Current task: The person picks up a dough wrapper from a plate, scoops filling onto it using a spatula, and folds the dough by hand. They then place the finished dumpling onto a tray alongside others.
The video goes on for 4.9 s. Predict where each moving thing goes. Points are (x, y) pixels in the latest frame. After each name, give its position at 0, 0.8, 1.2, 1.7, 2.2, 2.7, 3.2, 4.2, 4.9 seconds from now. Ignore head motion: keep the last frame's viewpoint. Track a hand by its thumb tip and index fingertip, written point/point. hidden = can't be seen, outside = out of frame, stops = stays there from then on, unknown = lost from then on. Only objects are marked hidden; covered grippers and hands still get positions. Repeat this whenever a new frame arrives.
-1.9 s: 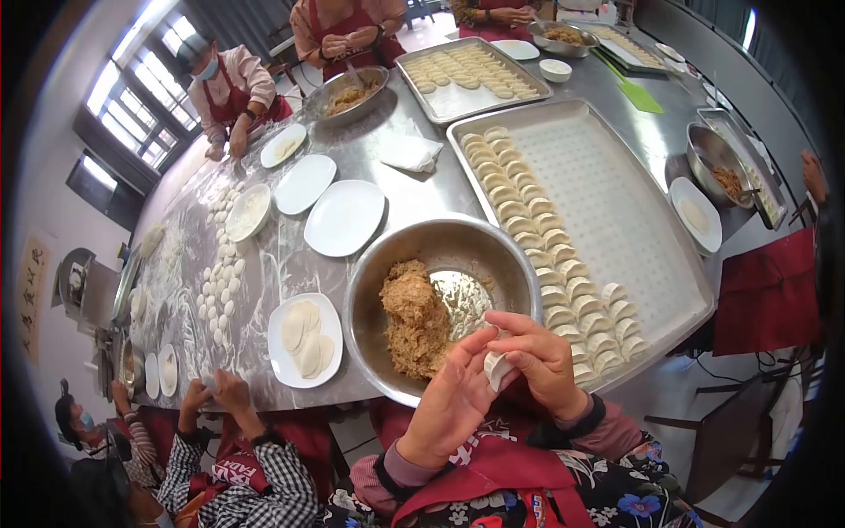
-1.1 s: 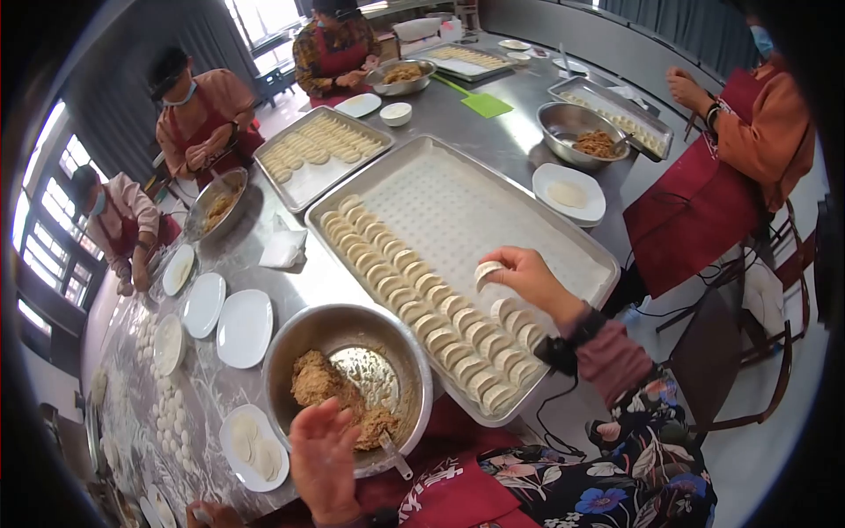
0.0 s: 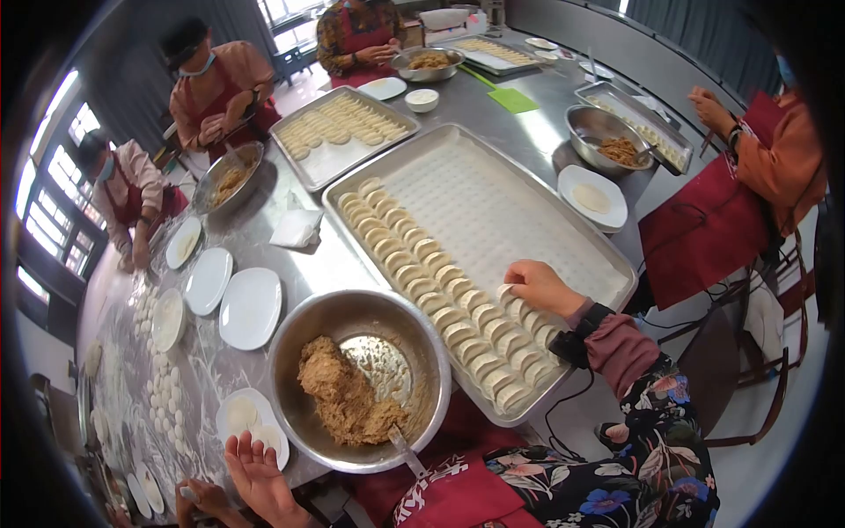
round dough wrapper: hidden hidden hidden hidden (235, 438) (266, 467) (282, 468) (323, 435) (317, 445)
flat metal spatula: (407, 451) (407, 451) (407, 451) (407, 451) (403, 444) (409, 409) (401, 433) (369, 414) (355, 443)
left hand: (225, 455)/(230, 435) (234, 429)/(226, 422) (237, 425)/(228, 416) (236, 430)/(229, 427) (237, 441)/(227, 435) (254, 474)/(252, 460) (267, 477)/(268, 457) (279, 454)/(312, 413) unknown
right hand: (516, 289)/(512, 285) (537, 295)/(532, 279) (543, 298)/(535, 271) (429, 444)/(401, 431) (403, 453)/(389, 450) (416, 405)/(411, 399) (405, 430)/(394, 427) (404, 399)/(384, 394) (402, 466)/(380, 466)

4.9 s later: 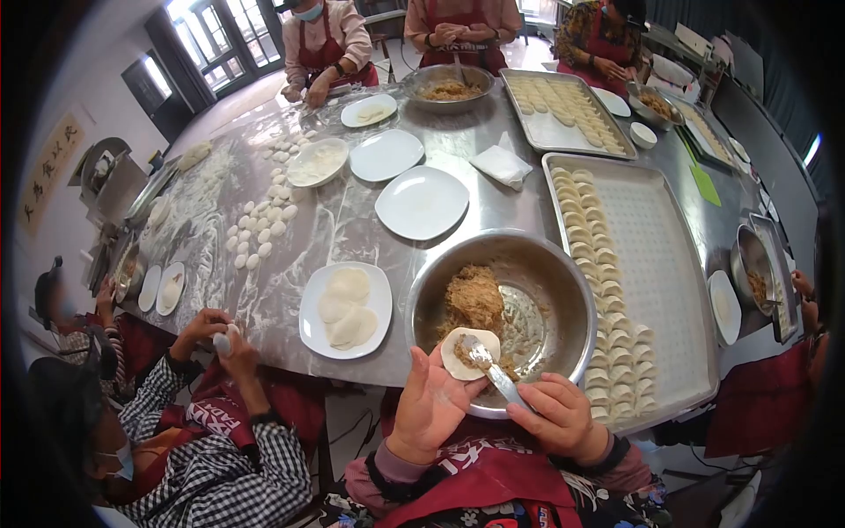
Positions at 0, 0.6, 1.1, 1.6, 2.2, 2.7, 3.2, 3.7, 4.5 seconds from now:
round dough wrapper: (470, 360) (455, 365) (438, 359) (421, 354) (519, 378) (500, 388) (497, 384) (492, 374) (496, 377)
flat metal spatula: (498, 378) (503, 366) (518, 356) (526, 387) (530, 421) stops
right hand: (528, 420)/(516, 410) (548, 358)/(536, 352) (567, 343)/(556, 338) (545, 415)/(538, 404) (538, 395)/(540, 391) (510, 389)/(511, 383) (517, 378)/(519, 369) (509, 385)/(514, 367) (517, 384)/(522, 373)

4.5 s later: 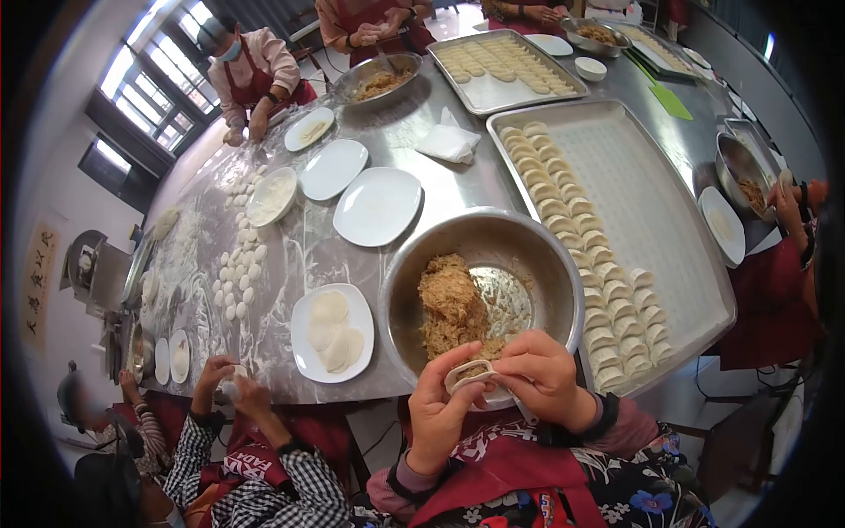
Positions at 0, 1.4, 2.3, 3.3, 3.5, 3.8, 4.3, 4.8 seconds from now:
right hand: (497, 377)/(497, 367) (494, 376)/(498, 367) (487, 377)/(492, 365) (478, 372)/(480, 359) (480, 375)/(481, 364) stops

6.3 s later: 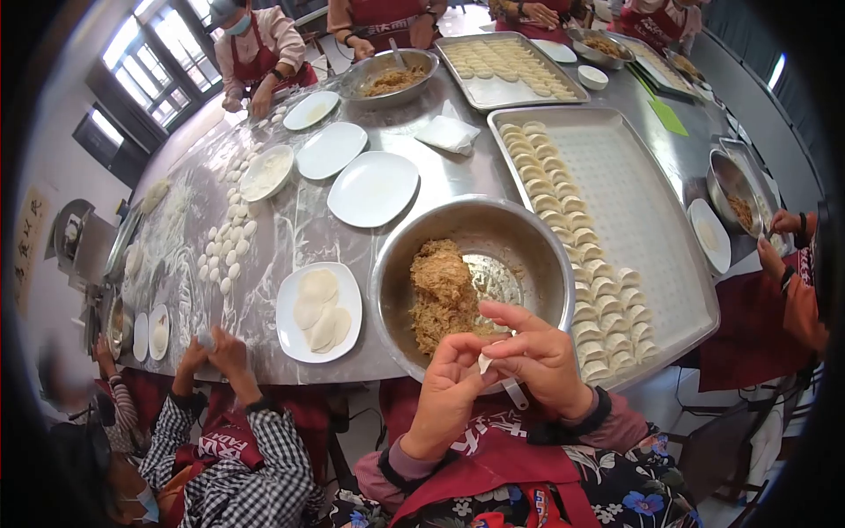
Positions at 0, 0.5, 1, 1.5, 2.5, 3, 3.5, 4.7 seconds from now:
round dough wrapper: (487, 364) (514, 362) (548, 356) (555, 329) hidden hidden (424, 324) (552, 442)
left hand: (492, 372)/(488, 340) (492, 362)/(504, 331) (511, 346)/(537, 322) (509, 322)/(543, 309) (466, 352)/(514, 359) (409, 348)/(466, 341) (381, 301)/(446, 310) (513, 435)/(556, 392)
right hand: (492, 366)/(488, 354) (518, 357)/(513, 346) (554, 349)/(547, 327) (555, 328)/(544, 305) (501, 396)/(491, 389) (444, 400)/(437, 388) (426, 341)/(418, 330) (557, 439)/(553, 421)

